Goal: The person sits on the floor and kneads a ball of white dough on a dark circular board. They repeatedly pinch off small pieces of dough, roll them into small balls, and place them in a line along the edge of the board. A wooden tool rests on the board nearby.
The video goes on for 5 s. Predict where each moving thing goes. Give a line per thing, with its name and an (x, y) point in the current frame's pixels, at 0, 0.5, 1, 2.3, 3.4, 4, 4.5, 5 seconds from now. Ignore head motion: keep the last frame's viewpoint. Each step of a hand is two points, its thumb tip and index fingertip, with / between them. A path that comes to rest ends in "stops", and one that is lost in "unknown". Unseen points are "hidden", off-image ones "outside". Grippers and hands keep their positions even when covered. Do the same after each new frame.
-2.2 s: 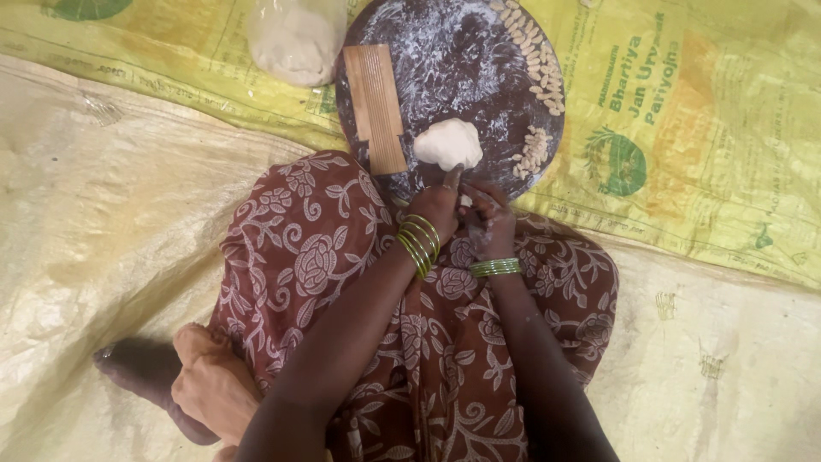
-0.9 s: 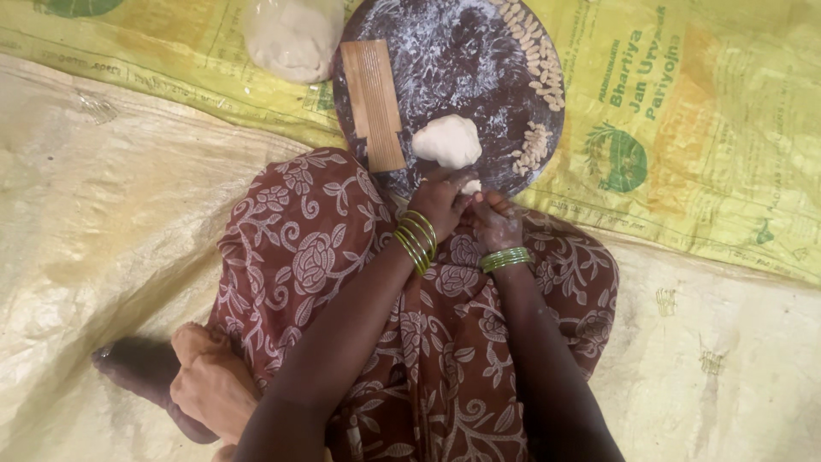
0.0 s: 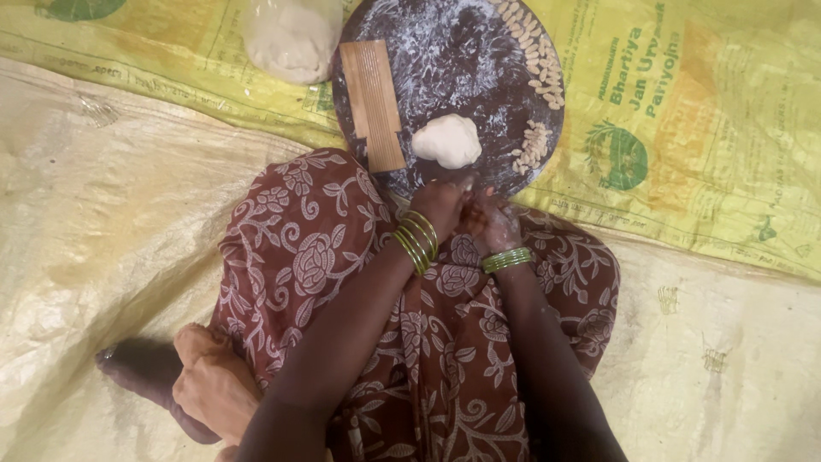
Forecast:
small piece of dough: (471, 186) (463, 186) (457, 195) hidden (444, 216) hidden hidden (455, 209)
left hand: (466, 197)/(467, 188) (467, 189)/(456, 184) (452, 199)/(458, 202) (462, 194)/(467, 199) (449, 199)/(456, 208) (450, 204)/(456, 195) (450, 191)/(452, 184) (445, 171)/(461, 199)
right hand: (458, 201)/(457, 206) (470, 193)/(468, 206) (476, 192)/(469, 182) (509, 206)/(511, 199) (517, 177)/(533, 152) (490, 195)/(484, 188) (455, 207)/(457, 189) (456, 218)/(461, 195)

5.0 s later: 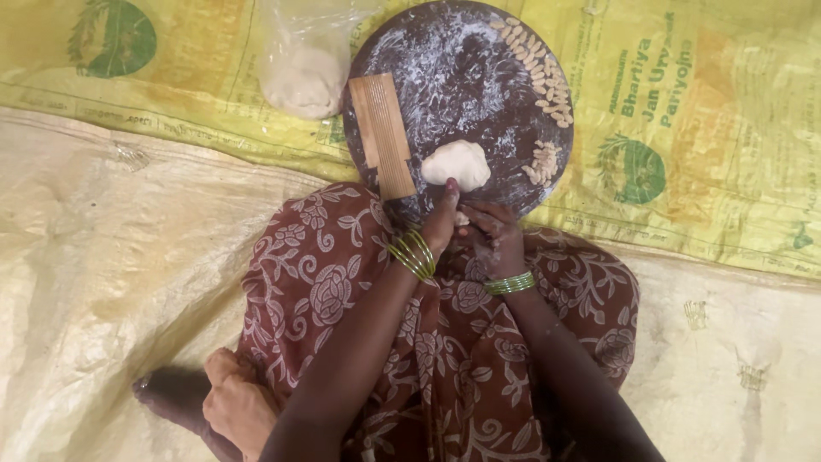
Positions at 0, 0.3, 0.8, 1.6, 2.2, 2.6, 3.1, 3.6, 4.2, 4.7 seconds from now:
small piece of dough: (462, 219) (468, 212) (483, 203) (465, 195) (518, 191) (551, 189) (591, 185) (541, 168) (420, 57) (408, 51)
left hand: (451, 182)/(471, 207) (458, 187)/(480, 205) (484, 208)/(489, 192) (463, 201)/(464, 202) (472, 221)/(483, 210) (470, 204)/(477, 206) (466, 198)/(474, 204) (468, 206)/(470, 209) (470, 204)/(477, 210) (466, 207)/(477, 212)
right hand: (462, 230)/(464, 207) (472, 217)/(472, 205) (492, 200)/(488, 212) (470, 202)/(466, 185) (595, 168)/(589, 161) (603, 200)/(603, 192) (593, 193)/(596, 189) (551, 162)/(548, 158) (426, 62)/(422, 51) (426, 68)/(424, 61)

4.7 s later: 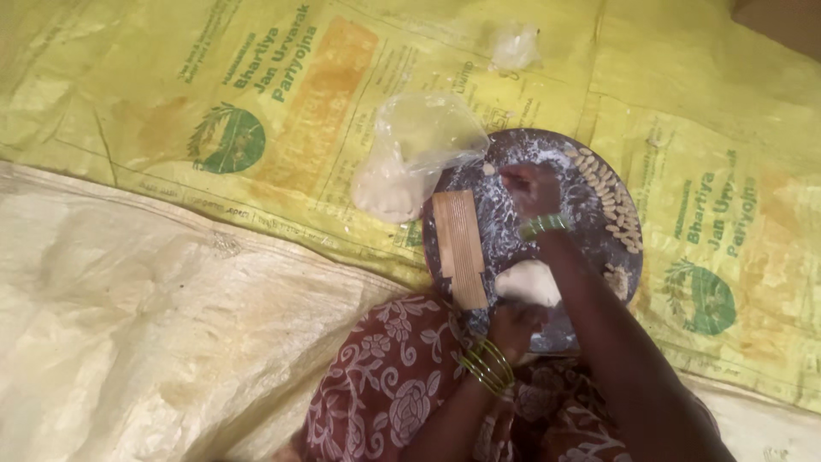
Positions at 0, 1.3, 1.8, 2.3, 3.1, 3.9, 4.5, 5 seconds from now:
clear plastic bag of dough: (398, 173) (392, 167) (402, 175) (415, 189) (387, 174) (398, 184) (385, 176) (403, 182)
left hand: (534, 307)/(544, 313) (390, 177)/(387, 174) (396, 201)/(379, 209) (419, 174)/(421, 158) (450, 174)/(421, 162) (411, 137)/(409, 130) (432, 168)/(435, 155) (509, 286)/(522, 255)
right hand: (502, 176)/(501, 170) (621, 278)/(620, 271) (622, 274)/(622, 267) (613, 282)/(612, 275) (607, 280)/(606, 275) (625, 275)/(625, 270) (619, 276)/(618, 271) (605, 289)/(604, 282)

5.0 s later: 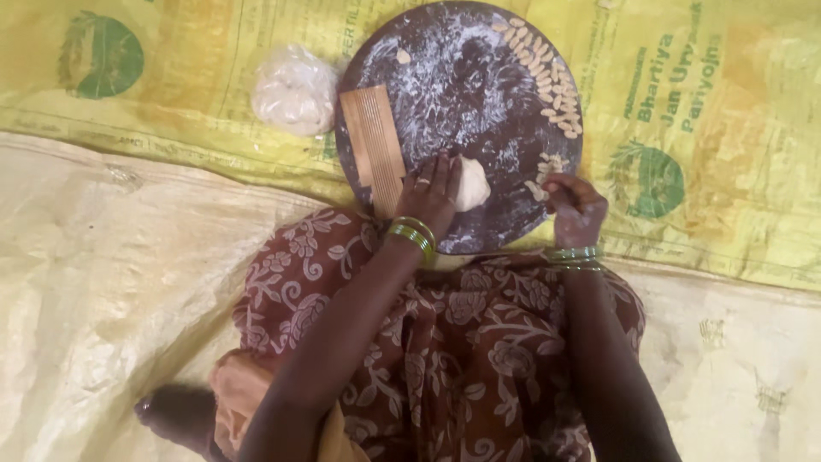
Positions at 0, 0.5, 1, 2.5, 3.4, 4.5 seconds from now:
left hand: (446, 192)/(457, 155) (449, 203)/(453, 165) (472, 228)/(467, 200) (470, 243)/(471, 211) stops
right hand: (551, 184)/(551, 176) (470, 187)/(486, 158) (468, 184)/(481, 157) (454, 130)/(471, 131) (462, 132)/(479, 133) (450, 137)/(468, 134)

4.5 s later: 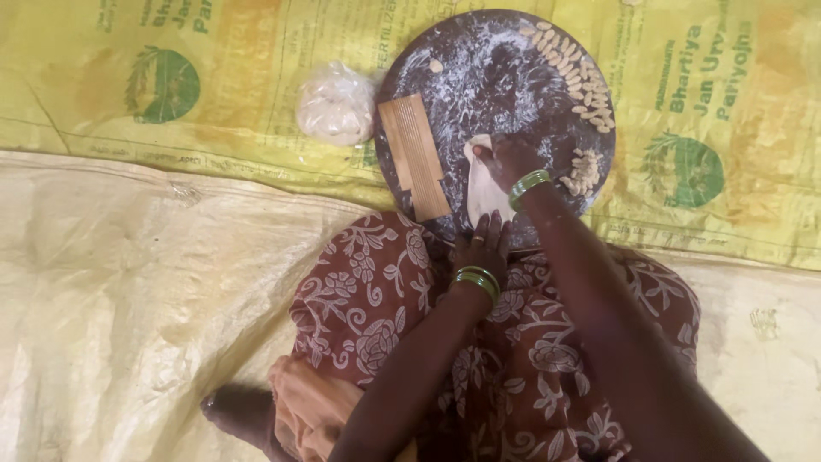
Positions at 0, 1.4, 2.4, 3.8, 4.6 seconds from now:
large ball of white dough: (488, 186) (502, 175) (490, 180) (511, 207) (489, 182)
left hand: (504, 255)/(504, 220) (499, 267)/(512, 213) (509, 240)/(519, 209) (501, 189)/(482, 200) (492, 235)/(477, 216)
right hand: (477, 149)/(493, 144) (512, 194)/(520, 148) (525, 189)/(519, 170) (530, 203)/(533, 177) (503, 163)/(515, 160)

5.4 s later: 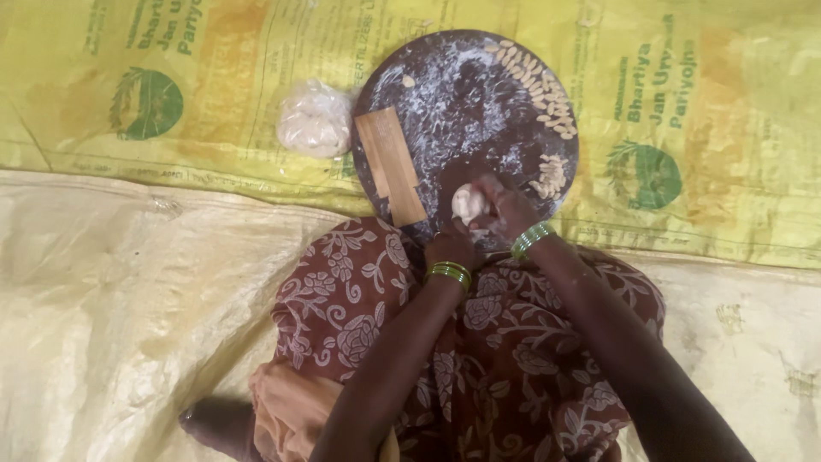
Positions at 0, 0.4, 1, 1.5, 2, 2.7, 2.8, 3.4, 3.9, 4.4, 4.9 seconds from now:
large ball of white dough: (470, 203) (452, 209) (456, 199) (460, 202) (457, 196) (464, 217) (464, 218) (455, 202) (476, 226) (487, 233) (486, 202)
left hand: (472, 243)/(453, 227) (462, 249)/(445, 235) (467, 240)/(448, 230) (470, 234)/(443, 224) (465, 243)/(444, 233) (455, 240)/(445, 238) (458, 242)/(439, 235) (463, 241)/(442, 234) (453, 239)/(440, 233) (478, 246)/(462, 221) (470, 220)/(475, 205)
right hand: (472, 226)/(473, 190) (441, 192)/(449, 180) (447, 189)/(453, 170) (459, 205)/(464, 172) (442, 155)/(468, 165) (479, 226)/(470, 217) (469, 216)/(470, 203) (450, 176)/(432, 157) (491, 240)/(480, 249) (512, 244)/(498, 252) (508, 233)/(510, 205)

